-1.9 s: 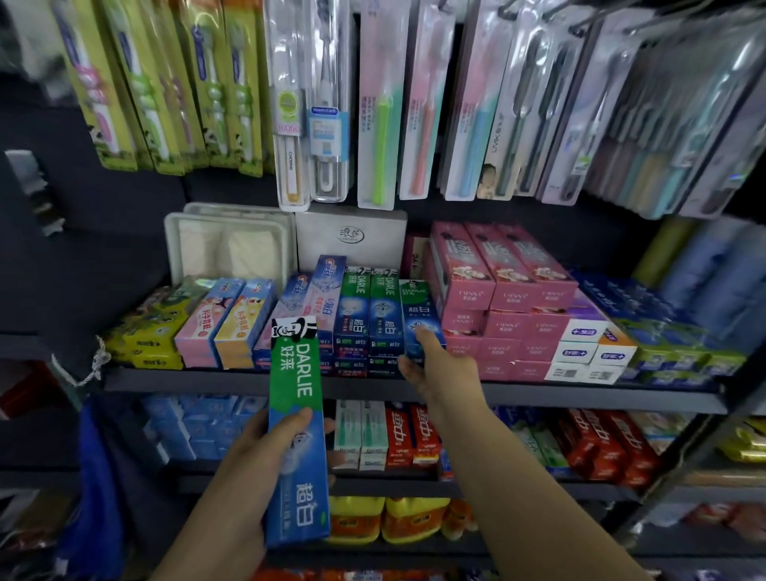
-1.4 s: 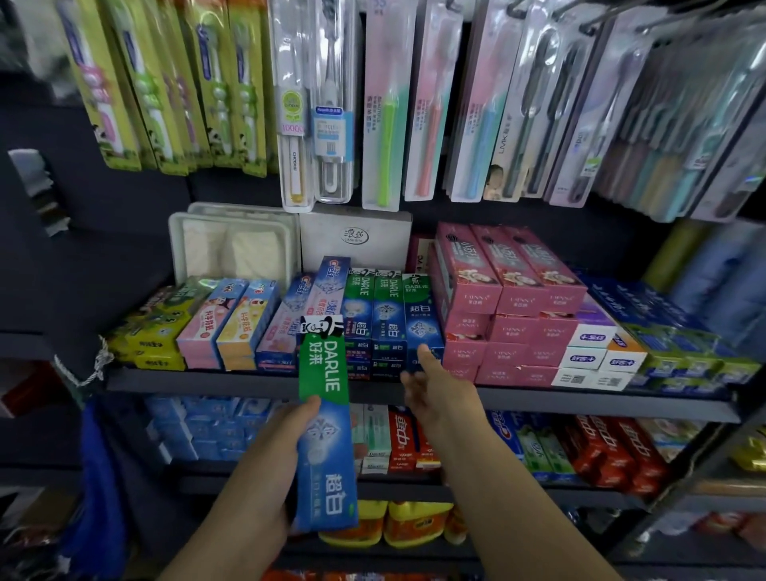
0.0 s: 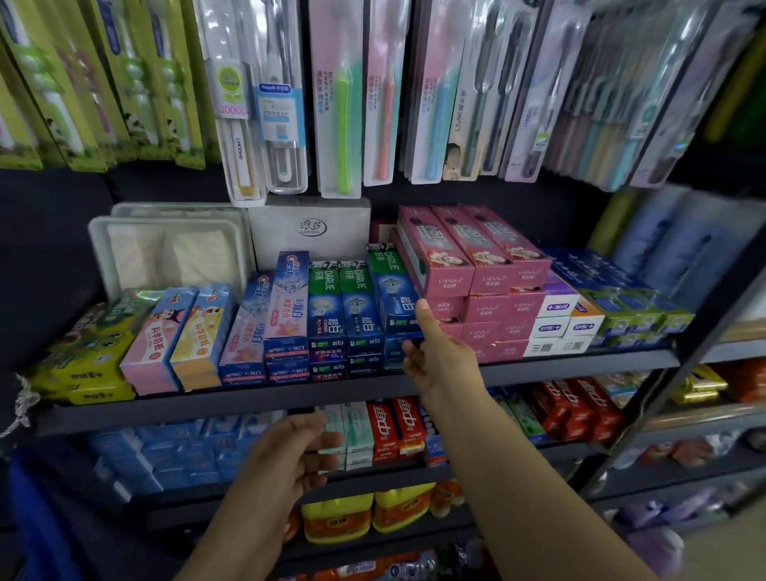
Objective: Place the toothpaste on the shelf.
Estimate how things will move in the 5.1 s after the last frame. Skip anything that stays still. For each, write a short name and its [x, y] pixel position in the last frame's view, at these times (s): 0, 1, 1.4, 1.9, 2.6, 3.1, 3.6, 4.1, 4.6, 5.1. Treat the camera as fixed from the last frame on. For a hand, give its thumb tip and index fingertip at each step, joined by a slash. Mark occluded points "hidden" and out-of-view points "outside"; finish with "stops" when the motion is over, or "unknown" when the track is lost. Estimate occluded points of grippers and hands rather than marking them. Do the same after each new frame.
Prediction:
left hand: [322, 423]/[331, 425] outside outside outside outside outside outside outside outside outside
right hand: [415, 302]/[414, 333] outside outside outside outside outside outside outside outside outside

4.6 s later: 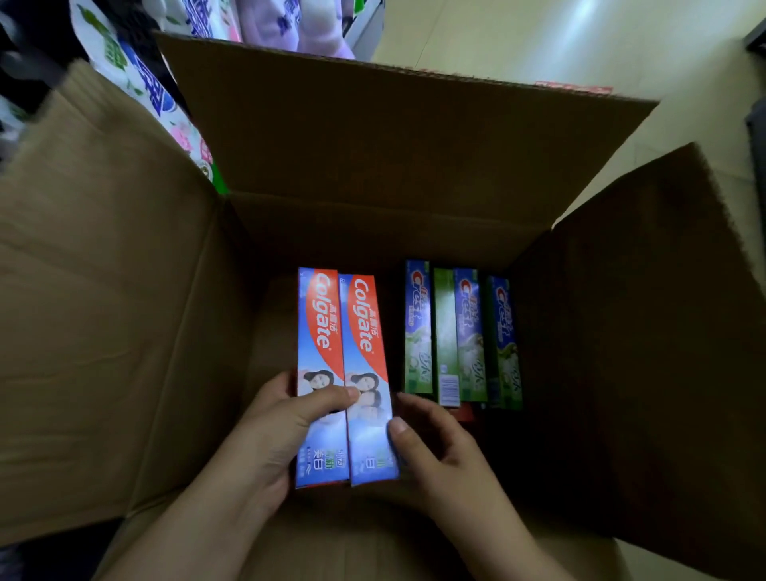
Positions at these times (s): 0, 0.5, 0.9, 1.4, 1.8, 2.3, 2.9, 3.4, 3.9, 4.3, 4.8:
red and blue Colgate toothpaste box: [321, 377] [300, 370] [302, 367] [303, 362] [303, 360] [300, 360] [303, 361] [284, 359] [259, 351] stops
red and blue Colgate toothpaste box: [367, 379] [347, 370] [350, 366] [349, 362] [351, 359] [348, 358] [351, 360] [333, 355] [308, 346] stops
blue and green Crest toothpaste box: [418, 326] [418, 326] [418, 326] [418, 326] [418, 326] [418, 326] [418, 326] [388, 338] [389, 329] [369, 331] [471, 325]
blue and green Crest toothpaste box: [446, 337] [446, 337] [450, 337] [457, 323] [470, 326] [496, 317] [449, 330] [440, 331] stops
left hand: [359, 398]/[355, 384] [339, 382]/[328, 372] [341, 374]/[328, 369] [341, 370]/[327, 364] [341, 367]/[328, 360] [338, 367]/[325, 359] [340, 368]/[327, 360] [327, 366]/[313, 357] [304, 364]/[294, 344] stops
right hand: [377, 419]/[384, 395] [438, 388]/[470, 365] [451, 387]/[460, 389] [461, 377]/[488, 371] [478, 386]/[511, 365] [490, 388]/[507, 388] [440, 387]/[455, 378] [399, 366]/[409, 322] [386, 363]/[388, 345] [369, 381]/[381, 361] [475, 371]/[480, 351]

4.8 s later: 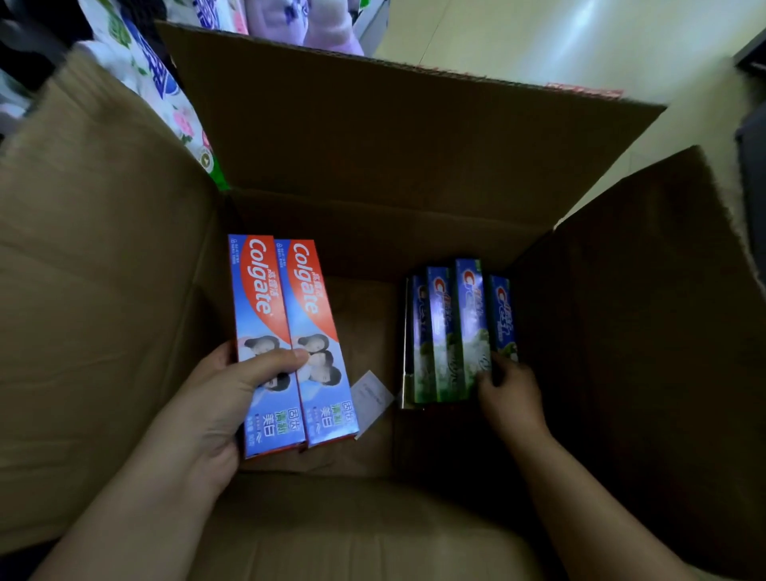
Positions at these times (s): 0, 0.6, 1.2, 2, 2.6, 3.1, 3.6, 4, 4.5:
red and blue Colgate toothpaste box: [264, 345] [287, 347] [310, 328] hidden hidden hidden hidden hidden hidden
red and blue Colgate toothpaste box: [316, 341] [338, 347] [387, 303] hidden hidden hidden hidden hidden hidden
left hand: [310, 358]/[299, 341] [328, 365]/[317, 345] [345, 337]/[339, 318] unknown
right hand: [475, 370]/[479, 350] [375, 390]/[367, 380] [382, 356]/[384, 318] unknown

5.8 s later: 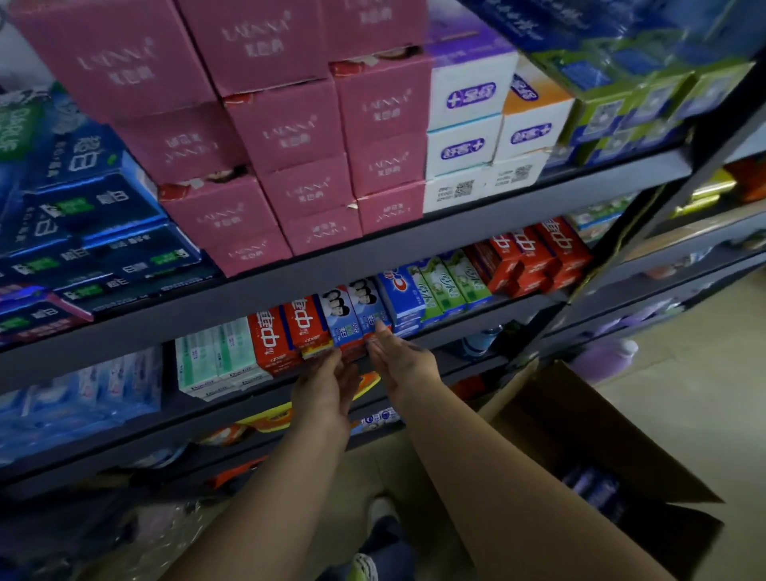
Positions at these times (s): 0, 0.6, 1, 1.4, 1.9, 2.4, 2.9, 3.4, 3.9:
blue and green Crest toothpaste box: hidden hidden hidden [600, 510] [600, 510] [593, 507] [572, 484] [535, 452] [540, 455]
left hand: [343, 350]/[344, 352] [350, 338]/[351, 344] [348, 340]/[346, 342] [404, 441]/[411, 445] [570, 525]/[574, 533] [553, 495]/[552, 494] [565, 491]/[566, 490] [532, 463]/[537, 452] [536, 465]/[542, 460]
right hand: [392, 310]/[400, 322] [371, 327]/[366, 337] [369, 322]/[368, 336] [512, 448]/[508, 447] outside [563, 516]/[584, 519] [552, 499]/[559, 502] [558, 505]/[579, 510] [551, 492]/[558, 503]

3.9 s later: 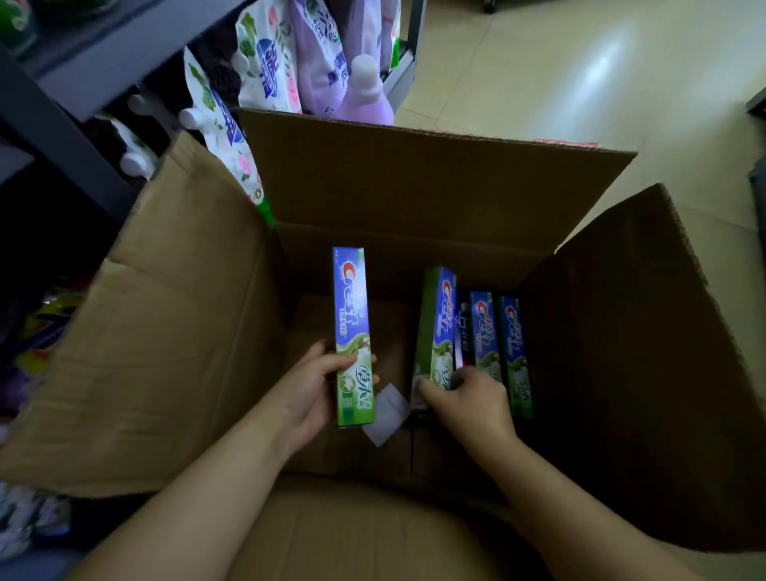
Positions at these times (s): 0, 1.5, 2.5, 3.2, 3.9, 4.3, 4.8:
blue and green Crest toothpaste box: [353, 337] [334, 370] hidden hidden hidden hidden hidden
blue and green Crest toothpaste box: [437, 333] [354, 347] [350, 385] [348, 390] hidden hidden hidden
blue and green Crest toothpaste box: [485, 341] [485, 341] [491, 341] [440, 348] [380, 343] [385, 349] [392, 353]
blue and green Crest toothpaste box: hidden [423, 336] [372, 354] [371, 357] [354, 347] stops
left hand: [359, 359]/[364, 341] [367, 354]/[356, 347] [379, 360]/[387, 361] [371, 356]/[384, 362] [373, 339]/[400, 348] [370, 356]/[401, 360] [372, 365]/[401, 365]
right hand: [418, 379]/[440, 386] [406, 376]/[430, 381] [477, 371]/[502, 354] [437, 377]/[453, 372] [373, 383]/[394, 320] [484, 380]/[520, 347] [493, 381]/[525, 366]

